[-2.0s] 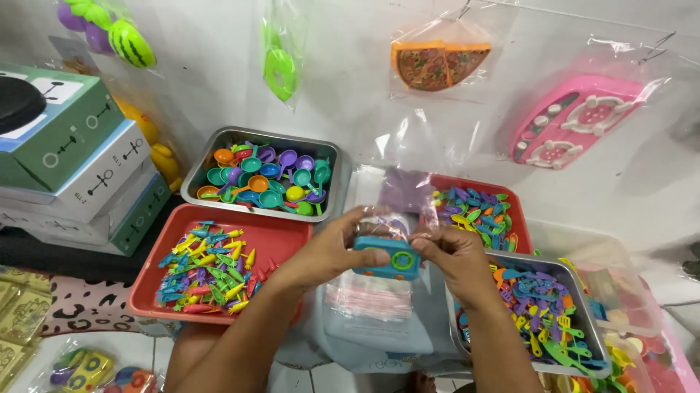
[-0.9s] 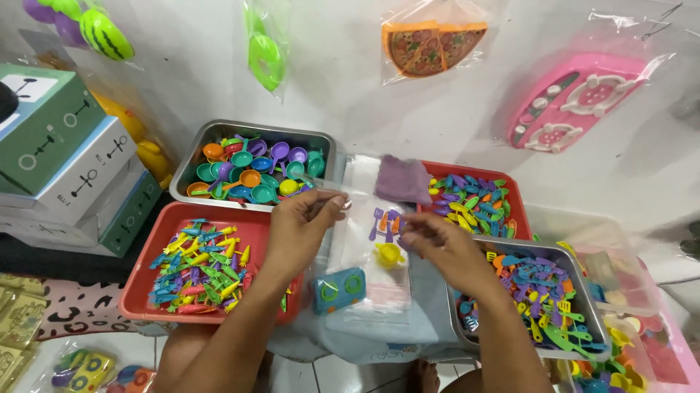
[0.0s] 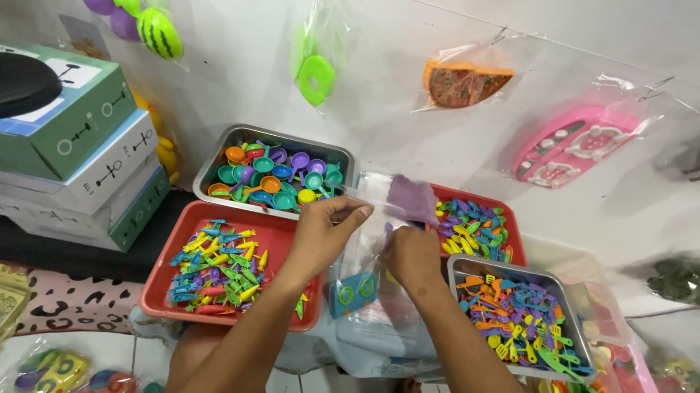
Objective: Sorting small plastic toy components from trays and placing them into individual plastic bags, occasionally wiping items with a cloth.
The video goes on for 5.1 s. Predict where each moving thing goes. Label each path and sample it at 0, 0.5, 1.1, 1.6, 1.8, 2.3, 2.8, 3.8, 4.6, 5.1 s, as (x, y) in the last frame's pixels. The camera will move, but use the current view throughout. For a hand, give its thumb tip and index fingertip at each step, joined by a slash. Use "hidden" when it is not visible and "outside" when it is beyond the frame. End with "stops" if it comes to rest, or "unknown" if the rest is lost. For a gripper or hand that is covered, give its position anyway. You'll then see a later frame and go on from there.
clear plastic bag: (363, 249) (362, 241) (374, 243) (392, 253) (396, 263) (415, 237) (412, 283) (413, 295) (410, 294) (404, 292)
blue toy stove: (354, 291) (355, 284) (362, 281) (376, 282) (386, 304) (393, 327) (401, 352) (396, 343) (394, 345) (387, 344)
bunch of purple toy utensils: (388, 235) (399, 237) (441, 220) (418, 259) (417, 255) (429, 247) (431, 268) (471, 232) (443, 257) (427, 263)
left hand: (365, 213)/(370, 206) (362, 204)/(367, 197) (361, 202)/(367, 196) (396, 231)/(405, 234) (407, 243)/(412, 240) (409, 239)/(418, 224) (415, 256)/(429, 250) (428, 270)/(433, 261) (424, 261)/(429, 249) (415, 251)/(420, 244)
right hand: (390, 252)/(393, 251) (429, 228)/(426, 228) (479, 219)/(473, 214) (457, 283)/(455, 260) (451, 270)/(448, 251) (449, 254)/(447, 244) (455, 270)/(451, 262) (500, 241)/(502, 238) (455, 253)/(453, 249) (438, 257)/(440, 235)

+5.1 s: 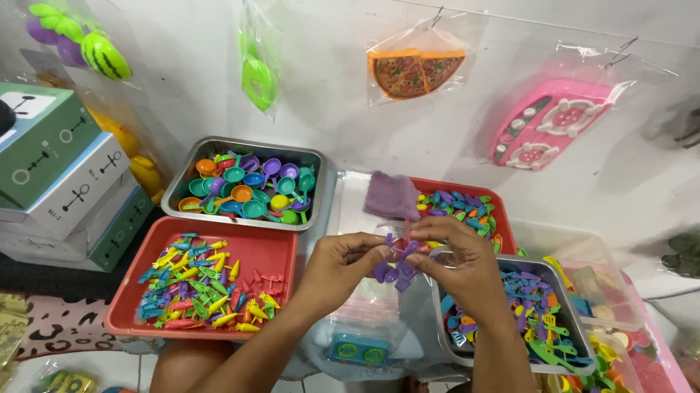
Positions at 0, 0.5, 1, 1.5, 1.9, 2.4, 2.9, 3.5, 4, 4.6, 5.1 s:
clear plastic bag: (374, 295) (373, 289) (394, 257) (395, 252) (396, 252) (398, 254) (395, 256) (397, 252) (418, 237) (429, 244) (429, 225)
blue toy stove: (359, 350) (362, 348) (378, 324) (375, 318) (365, 317) (367, 320) (367, 320) (370, 317) (390, 296) (382, 310) (380, 301)
bunch of purple toy utensils: (397, 262) (389, 270) (399, 253) (397, 245) (395, 248) (397, 252) (391, 257) (390, 257) (405, 250) (417, 246) (411, 260)
left hand: (384, 251)/(391, 242) (381, 246)/(389, 235) (395, 275)/(397, 263) (387, 262)/(389, 251) (386, 261)/(386, 245) (385, 258)/(387, 247) (389, 264)/(389, 249) (386, 255)/(388, 242) (390, 287)/(394, 282) (396, 279)/(404, 270) (387, 287)/(394, 263)
right hand: (407, 255)/(408, 232) (410, 250)/(444, 204) (425, 242)/(424, 232) (411, 244)/(413, 236) (404, 250)/(405, 230) (412, 237)/(421, 225) (405, 251)/(414, 232) (402, 250)/(408, 225) (427, 239)/(429, 231) (449, 227)/(444, 221) (436, 242)/(439, 222)

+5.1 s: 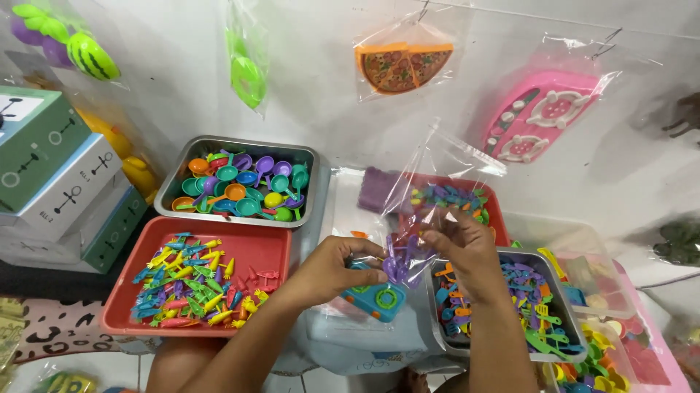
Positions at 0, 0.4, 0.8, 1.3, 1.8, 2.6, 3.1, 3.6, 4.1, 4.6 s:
clear plastic bag: (421, 218) (426, 209) (418, 217) (417, 223) (416, 220) (395, 226) (397, 234) stops
blue toy stove: (374, 295) (382, 274) (378, 275) (379, 272) (376, 269) (371, 269) (369, 273) (379, 279) (377, 272) (378, 270)
bunch of purple toy utensils: (404, 253) (400, 240) (399, 242) (404, 235) (394, 233) (385, 237) (384, 242) (396, 246) (400, 247) (392, 243)
left hand: (380, 280)/(387, 257) (380, 295)/(387, 259) (376, 293)/(384, 262) (376, 292)/(385, 253) (375, 289)/(386, 262) (366, 287)/(373, 262) (365, 293)/(379, 254) (374, 296)/(390, 253) (372, 289)/(386, 249) (378, 287)/(391, 246)
right hand: (429, 235)/(431, 215) (418, 232)/(424, 223) (413, 234)/(421, 221) (388, 246)/(397, 239) (378, 243)/(389, 243) (402, 241)/(411, 231) (403, 256)/(408, 245) (423, 239)/(426, 226) (435, 228)/(435, 221) (418, 235)/(424, 230)

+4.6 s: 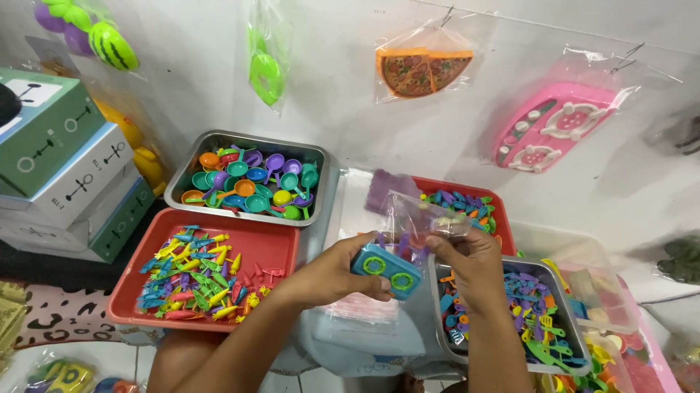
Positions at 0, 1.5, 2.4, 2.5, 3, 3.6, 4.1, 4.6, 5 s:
clear plastic bag: (410, 240) (345, 227) (354, 220) (354, 223) (351, 228) (345, 229) (359, 233) (364, 247) (374, 241)
blue toy stove: (386, 272) (337, 268) (343, 250) (345, 252) (340, 256) (337, 254) hidden hidden hidden
yellow toy pot: hidden (382, 267) (382, 267) (382, 267) (382, 267) (375, 266) (388, 227) (383, 229) (402, 255)
red toy pan: hidden (404, 247) (404, 248) (404, 247) (389, 244) (370, 246) hidden hidden hidden
pair of small purple toy pieces: hidden (413, 264) (407, 260) (406, 259) (403, 257) (382, 257) (368, 269) stops
left hand: (386, 289)/(399, 250) (343, 216)/(350, 210) (347, 218)/(356, 208) (351, 220)/(360, 211) (353, 221)/(361, 209) (349, 218)/(359, 211) (354, 219)/(372, 216) (371, 239)/(374, 217) (371, 238)/(394, 225)
right hand: (426, 239)/(432, 234) (409, 240)/(410, 214) (408, 265)/(403, 248) (411, 265)/(406, 259) (393, 260)/(393, 253) (379, 280)/(380, 274) (388, 247)/(391, 241) (398, 240)/(400, 228) (423, 254)/(420, 251)

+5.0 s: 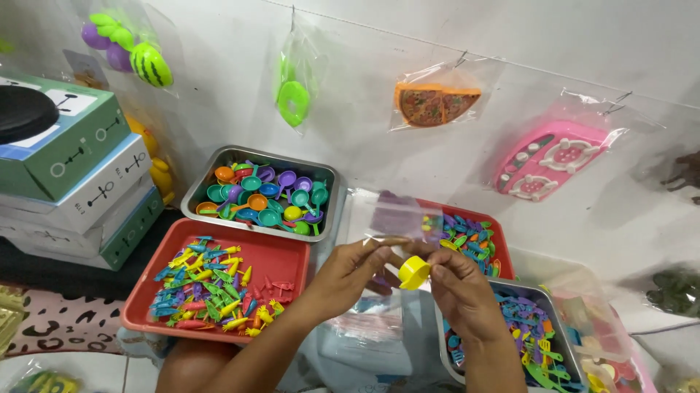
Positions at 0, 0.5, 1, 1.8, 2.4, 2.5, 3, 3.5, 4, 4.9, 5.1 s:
clear plastic bag: (388, 257) (380, 290) (373, 300) (385, 309) (393, 311) (392, 311) (393, 306) (397, 303) (396, 284) (344, 201) (343, 217)
blue toy stove: hidden (368, 352) (362, 350) (364, 357) (371, 357) (373, 359) (372, 358) (378, 357) (383, 342) (339, 260) (342, 267)
bunch of purple toy utensils: hidden (376, 331) (374, 332) (378, 341) (385, 344) (387, 344) (387, 344) (389, 341) (375, 302) (354, 243) (359, 250)
yellow toy pot: (413, 272) (391, 270) (442, 238) (444, 265) (433, 278) (430, 277) (432, 276) (404, 273) (373, 322) (322, 236) (328, 242)
red toy pan: hidden hidden hidden hidden (382, 256) (382, 256) hidden hidden hidden (373, 263) (374, 269)
left hand: (387, 254)/(407, 242) (381, 249)/(391, 246) (393, 263)/(399, 258) (408, 280)/(411, 271) (414, 289)/(422, 275) (415, 289)/(423, 275) (414, 283)/(421, 266) (404, 273)/(413, 253) (398, 277)/(401, 237) (342, 245)/(347, 216) (346, 251)/(352, 223)
right hand: (434, 271)/(431, 268) (409, 269)/(407, 263) (456, 250)/(465, 244) (458, 274)/(466, 267) (445, 283)/(445, 276) (444, 278)/(445, 272) (443, 275)/(444, 268) (442, 263)/(448, 216) (433, 255)/(432, 250) (383, 273)/(388, 267) (374, 275)/(381, 266)

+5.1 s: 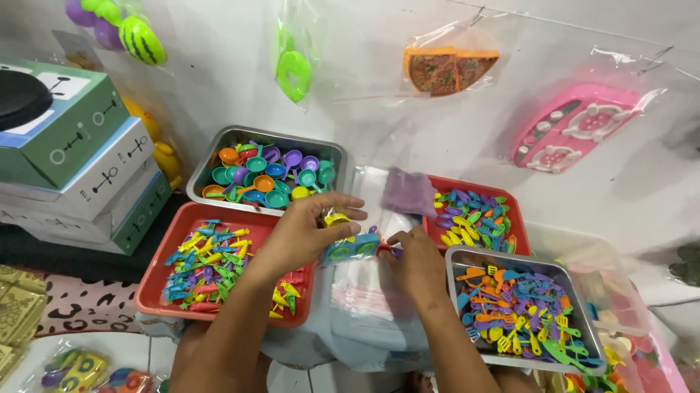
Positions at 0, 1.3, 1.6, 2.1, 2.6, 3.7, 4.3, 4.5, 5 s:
clear plastic bag: (352, 196) (420, 223) (414, 224) (421, 212) (385, 198) (393, 182) (419, 213) (414, 221) (408, 198)
blue toy stove: (352, 249) (368, 279) (367, 282) (373, 285) (357, 251) (350, 251) (362, 275) (362, 276) (365, 269)
yellow toy pot: (337, 223) (366, 254) (366, 257) (368, 252) (346, 223) (343, 221) (363, 249) (363, 249) (361, 238)
red toy pan: (385, 249) (485, 182) (465, 201) (398, 264) (379, 235) (374, 236) (390, 268) (389, 268) (393, 255)
pair of small purple toy pieces: (398, 262) (398, 262) (398, 262) (398, 262) (398, 262) (424, 237) (510, 185) (477, 195) (411, 200)
left hand: (355, 232)/(361, 203) (381, 272)/(396, 245) (379, 274)/(396, 244) (384, 268)/(396, 233) (374, 232)/(378, 205) (363, 233)/(371, 209) (378, 269)/(393, 240) (378, 267)/(392, 239) (386, 253)/(395, 226)
right hand: (385, 255)/(392, 246) (519, 194)/(519, 173) (492, 201)/(492, 178) (496, 168)/(503, 139) (423, 225)/(426, 202) (436, 244)/(427, 227) (525, 184)/(514, 165) (495, 187)/(477, 175) (475, 182)/(447, 169)

